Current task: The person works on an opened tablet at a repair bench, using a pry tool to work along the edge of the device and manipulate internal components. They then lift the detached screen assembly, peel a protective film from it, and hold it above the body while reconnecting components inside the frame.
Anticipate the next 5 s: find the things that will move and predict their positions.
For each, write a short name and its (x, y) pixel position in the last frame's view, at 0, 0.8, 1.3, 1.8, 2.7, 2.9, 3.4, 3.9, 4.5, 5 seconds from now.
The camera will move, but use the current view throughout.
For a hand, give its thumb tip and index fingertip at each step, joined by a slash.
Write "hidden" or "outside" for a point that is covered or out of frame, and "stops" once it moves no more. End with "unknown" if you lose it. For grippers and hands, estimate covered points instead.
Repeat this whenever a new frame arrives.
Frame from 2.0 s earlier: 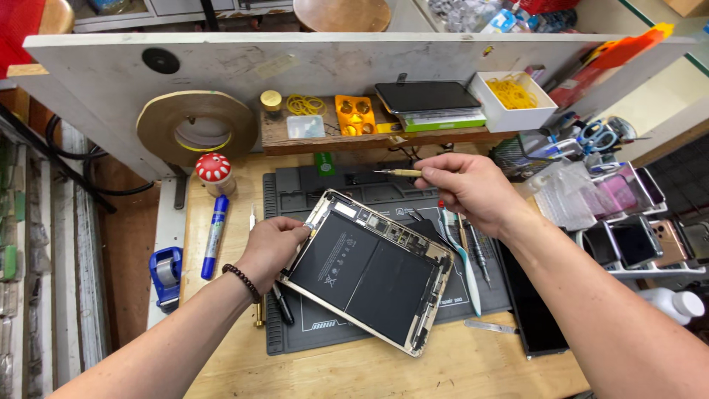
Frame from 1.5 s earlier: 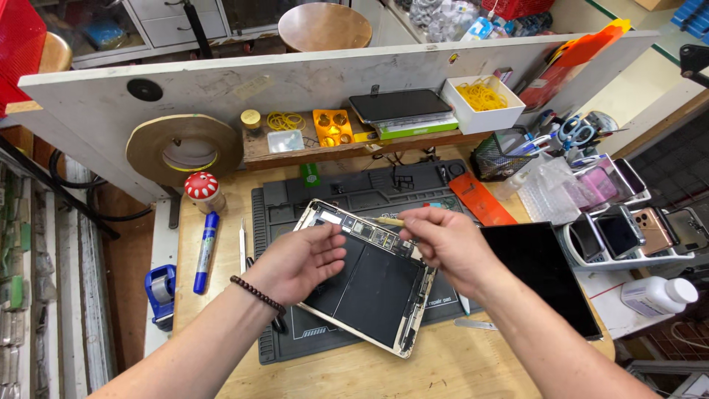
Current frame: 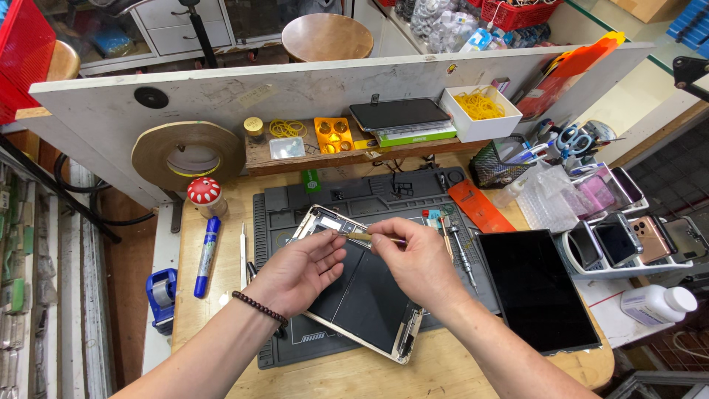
opened gold tablet body with black battery: (357, 286) (357, 286) (367, 284) (362, 292) (364, 295) (364, 295) (351, 297) (346, 303) (341, 308) (340, 309)
thin gold-handled pry tool: (366, 237) (364, 250) (379, 230) (358, 220) (357, 222) (357, 222) (337, 223) (322, 225) (316, 229) (315, 231)
left hand: (329, 233)/(335, 235) (330, 235)/(336, 240) (317, 220)/(316, 223) (318, 216)/(315, 217) (319, 219)/(313, 218) (320, 219)/(316, 218) (306, 219)/(304, 218) (299, 224)/(298, 224) (294, 227)/(294, 226) (294, 228)/(294, 228)
right hand: (374, 236)/(369, 229) (375, 259)/(369, 249) (386, 239)/(382, 229) (362, 223)/(358, 216) (359, 224)/(356, 217) (360, 224)/(356, 217) (341, 222)/(341, 217) (327, 222)/(336, 227) (323, 228)/(332, 231) (319, 230)/(329, 233)

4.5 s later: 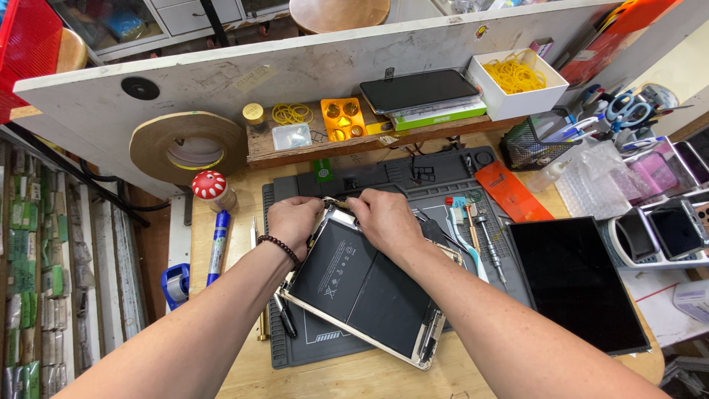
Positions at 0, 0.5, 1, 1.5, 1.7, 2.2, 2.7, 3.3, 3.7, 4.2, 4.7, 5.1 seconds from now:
opened gold tablet body with black battery: (370, 283) (368, 285) (368, 287) (369, 288) (369, 289) (370, 289) (372, 289) (371, 288) (375, 285) (378, 280) (390, 274) (397, 272)
thin gold-handled pry tool: (343, 204) (342, 205) (349, 208) (342, 208) (350, 211) (344, 210) (345, 211) (353, 211) (414, 209) (427, 208) (456, 198) (462, 198)
left hand: (322, 202)/(322, 200) (321, 203)/(321, 202) (321, 204)/(323, 203) (322, 206)/(323, 205) (322, 207)/(323, 206) (321, 207)/(322, 207) (321, 207)/(323, 208) (320, 220)/(320, 207) (324, 218)/(324, 210) (333, 214)/(332, 201) (354, 205)/(346, 190) (367, 201)/(364, 195)
right hand: (350, 202)/(360, 206) (347, 204)/(357, 207) (349, 212)/(359, 210) (347, 207)/(360, 212) (349, 214)/(360, 209) (347, 213)/(358, 212) (348, 212)/(358, 213) (351, 212)/(360, 210) (410, 210)/(417, 209) (427, 210)/(430, 214) (463, 205)/(463, 210) (470, 207)/(469, 211)

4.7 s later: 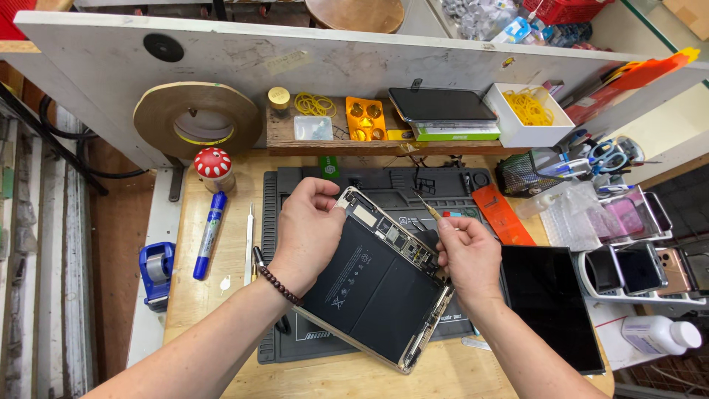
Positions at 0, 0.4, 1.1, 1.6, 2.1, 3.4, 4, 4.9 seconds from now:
opened gold tablet body with black battery: (373, 283) (379, 281) (381, 280) (376, 273) (385, 264) stops
thin gold-handled pry tool: (435, 215) (441, 216) (416, 210) (332, 192) (306, 190) (362, 187) (376, 192) (374, 192)
left hand: (341, 209)/(335, 193) (354, 207)/(351, 201) (329, 211)/(327, 206) (308, 212)/(297, 202) (282, 220)/(279, 210) (321, 176)/(332, 176) (335, 174)/(344, 177) (334, 175)/(345, 179)
right hand: (441, 223)/(440, 227) (447, 225)/(446, 228) (418, 216)/(420, 217) (342, 194)/(342, 187) (315, 188)/(315, 186) (377, 184)/(375, 198) (385, 192)/(382, 195) (382, 192)/(381, 195)

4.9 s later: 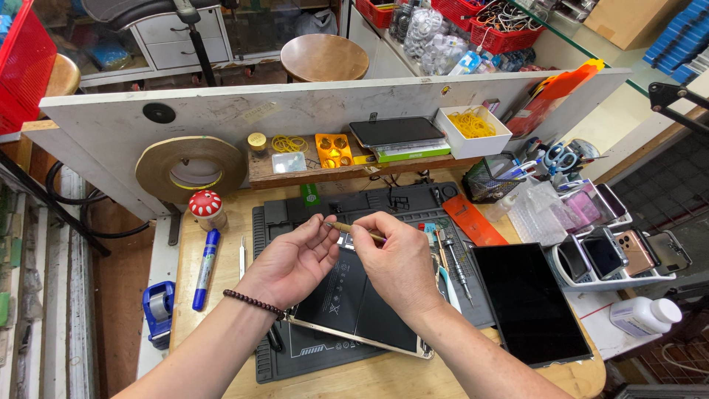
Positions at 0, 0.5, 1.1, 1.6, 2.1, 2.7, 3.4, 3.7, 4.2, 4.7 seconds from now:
thin gold-handled pry tool: (349, 228) (352, 231) (365, 240) (340, 243) (329, 247) (328, 246) (321, 245) (321, 245) (329, 246) (340, 248)
left hand: (313, 216)/(324, 218) (319, 217)/(325, 218) (295, 239)/(293, 238) (298, 242)/(298, 244) (289, 248)/(292, 250) (292, 251)/(294, 245) (296, 251)/(297, 245) (297, 250)/(299, 245) (298, 251)/(300, 244) (306, 254)/(307, 245)
right hand: (355, 228)/(356, 230) (359, 231)/(357, 236) (370, 244)/(367, 240) (338, 244)/(337, 239) (330, 249)/(328, 243) (327, 247)/(327, 242) (326, 240)/(330, 252) (324, 242)/(332, 247) (327, 249)/(334, 243) (336, 250)/(339, 245)

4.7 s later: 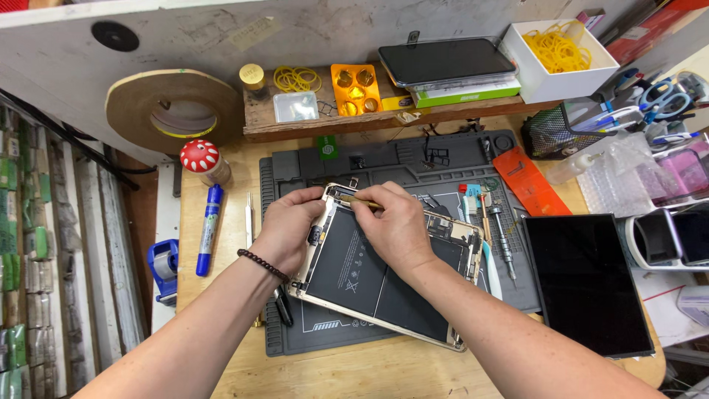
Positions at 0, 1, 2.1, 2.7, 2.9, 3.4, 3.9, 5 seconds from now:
opened gold tablet body with black battery: (384, 268) (400, 269) (395, 267) (395, 267) (395, 265) (401, 260) (415, 248) (398, 237)
thin gold-handled pry tool: (359, 201) (364, 204) (364, 203) (363, 203) (363, 201) (397, 183) (459, 189) (497, 206)
left hand: (323, 203)/(324, 192) (340, 205)/(341, 198) (335, 202)/(336, 195) (335, 200)/(336, 194) (335, 201)/(336, 195) (350, 204)/(346, 184) (360, 191)/(356, 176) (343, 179)/(337, 171)
right hand: (355, 203)/(358, 197) (369, 200)/(375, 204) (363, 199)/(373, 203) (360, 199)/(370, 203) (361, 198)/(372, 204) (401, 181)/(401, 185) (469, 188)/(464, 196) (512, 210)/(501, 214)

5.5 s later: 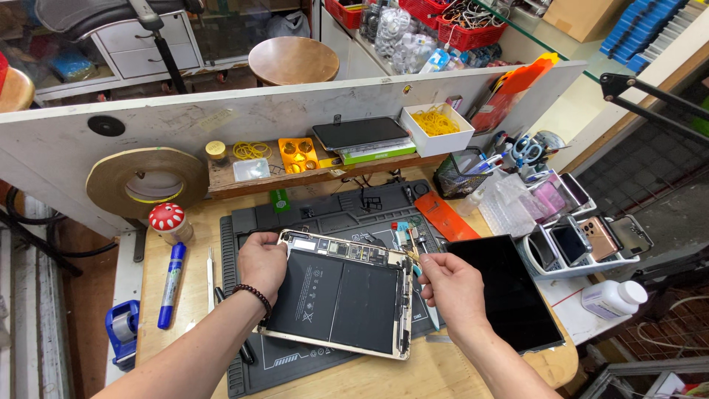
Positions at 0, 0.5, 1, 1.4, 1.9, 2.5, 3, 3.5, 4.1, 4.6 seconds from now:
opened gold tablet body with black battery: (339, 294) (331, 305) (333, 317) stops
thin gold-handled pry tool: (414, 256) (318, 243) (302, 248) (301, 247) (299, 246) (303, 247) (301, 253) (300, 253) stops
left hand: (285, 245)/(277, 239) (277, 253)/(273, 247) (277, 260)/(274, 255) stops
right hand: (423, 258)/(418, 264) (318, 243)/(318, 240) (303, 244)/(303, 242) (303, 245)/(305, 242) (298, 245)/(303, 244) (303, 247)/(305, 245) (297, 252)/(299, 249) stops

